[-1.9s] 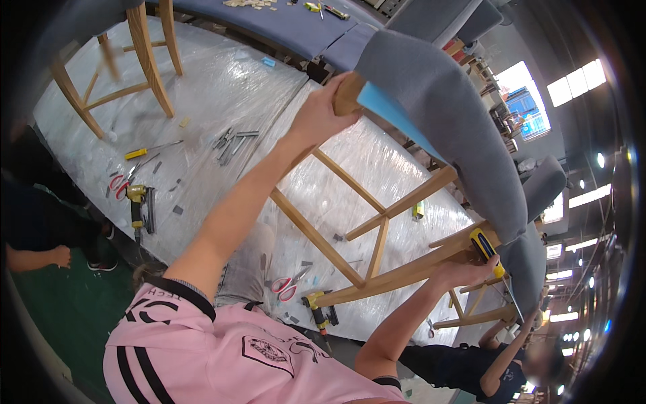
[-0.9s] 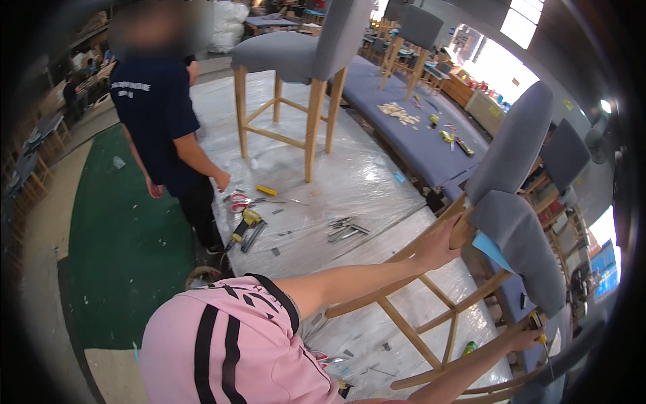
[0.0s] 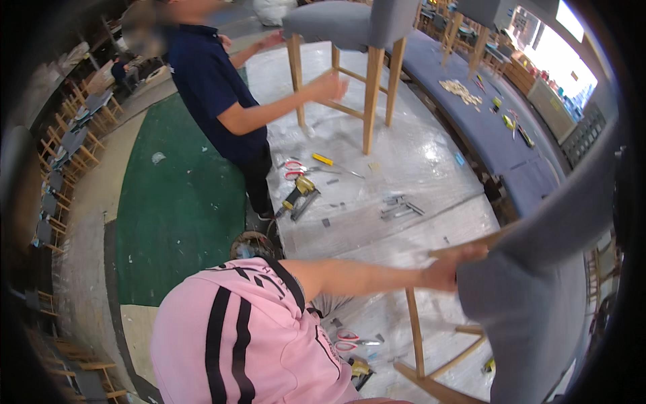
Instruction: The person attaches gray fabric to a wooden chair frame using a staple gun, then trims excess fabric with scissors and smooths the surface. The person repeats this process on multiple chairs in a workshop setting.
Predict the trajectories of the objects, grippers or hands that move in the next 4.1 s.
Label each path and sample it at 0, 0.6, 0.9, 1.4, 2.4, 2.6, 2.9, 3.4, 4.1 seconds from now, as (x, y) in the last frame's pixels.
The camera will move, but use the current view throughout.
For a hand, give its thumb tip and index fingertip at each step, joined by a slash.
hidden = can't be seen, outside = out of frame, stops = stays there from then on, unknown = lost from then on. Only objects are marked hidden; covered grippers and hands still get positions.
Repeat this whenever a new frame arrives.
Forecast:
gray upholstered wooden chair: (520, 298) (515, 331) (512, 338) (532, 348) (547, 333) (530, 333) (527, 335) (510, 352) (500, 356)
yellow and black screwdriver: (498, 399) outside (352, 348) (355, 326) stops
left hand: (471, 283)/(483, 248) (454, 331)/(470, 295) (436, 336)/(456, 306) (532, 385)/(533, 371) (508, 371)/(519, 385) (471, 372)/(481, 379) (462, 365)/(470, 362) (480, 349)/(485, 348) (435, 359)/(441, 370)
right hand: outside outside (352, 339)/(350, 339) (349, 332)/(355, 336) (491, 346)/(506, 345) (434, 330)/(441, 326) (344, 364)/(345, 363) outside (349, 344)/(348, 347)

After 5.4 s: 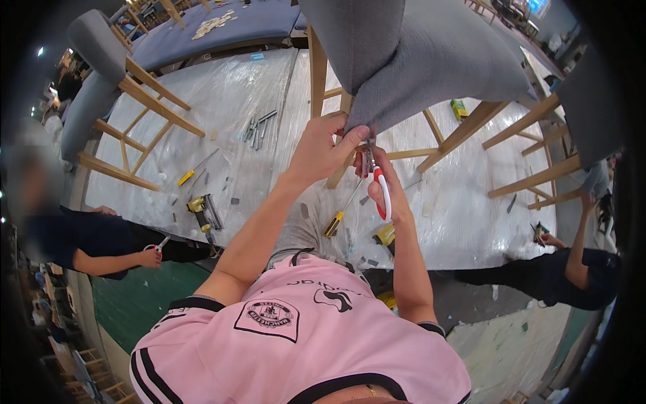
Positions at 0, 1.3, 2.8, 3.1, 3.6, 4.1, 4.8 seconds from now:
gray upholstered wooden chair: (404, 71) (400, 58) (400, 80) (400, 80) (425, 73) (393, 67) (397, 78)
red and white scissors: (376, 177) (428, 154) (424, 313) (429, 310) (383, 198) (390, 155) (395, 138)
left hand: (365, 133)/(353, 137) (417, 158)/(411, 152) (344, 244)/(349, 239) (349, 173)/(365, 171) (397, 53)/(451, 60) (396, 79)/(455, 82) (401, 78)/(453, 82)
right hand: (368, 187)/(362, 149) (411, 152)/(433, 157) (420, 312)/(424, 313) (426, 307)/(428, 310) (369, 207)/(376, 181) (378, 158)/(382, 138) (380, 129)/(381, 128)

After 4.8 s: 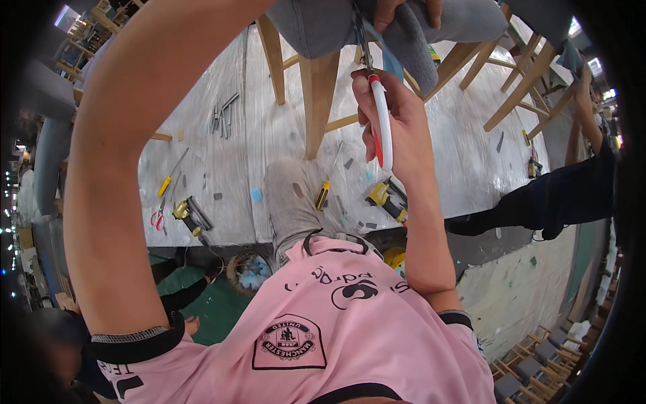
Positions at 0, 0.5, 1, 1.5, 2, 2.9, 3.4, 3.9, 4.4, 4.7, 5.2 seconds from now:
gray upholstered wooden chair: (363, 25) (369, 15) (379, 10) outside outside outside outside outside outside outside outside
red and white scissors: (374, 91) (360, 86) (367, 84) (370, 145) (366, 173) (363, 179) stops
left hand: (369, 23)/(430, 21) (375, 19)/(431, 18) (421, 27)/(432, 13) (417, 22)/outside (321, 2)/outside (349, 75)/(347, 74) (355, 68)/(332, 49) (385, 71)/(382, 74) (357, 68)/(357, 66) (378, 77)/(374, 88) (382, 76)/(380, 78)
right hand: (356, 84)/(356, 83) (336, 68)/(343, 78) (345, 63)/(348, 82) (360, 150)/(366, 152) (360, 174)/(370, 167) (426, 115)/(422, 106) outside (351, 50)/(314, 41) (307, 98)/(291, 87) (344, 65)/(346, 59) (371, 68)/(355, 61)

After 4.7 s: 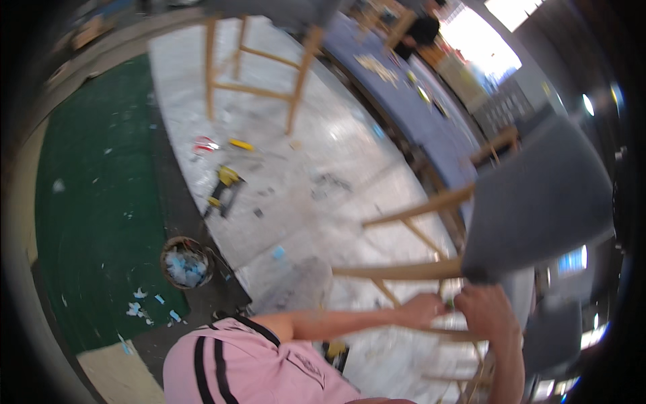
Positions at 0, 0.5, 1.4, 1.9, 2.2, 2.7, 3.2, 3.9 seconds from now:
gray upholstered wooden chair: (495, 268) (498, 270) (494, 262) (486, 281) (483, 286) (513, 283) (513, 282) (473, 288)
left hand: (449, 313)/(436, 313) (454, 318)/(449, 315) (450, 320)/(437, 319) (444, 316)/(425, 313) (433, 313)/(416, 311) (455, 330)/(442, 338) (456, 338)/(449, 346) (443, 310)/(436, 305)
right hand: (462, 306)/(465, 304) (464, 317)/(465, 308) (471, 312)/(474, 307) (515, 289)/(513, 284) (511, 267)/(517, 260) (481, 276)/(506, 264) (488, 277)/(507, 269) (476, 278)/(517, 267)

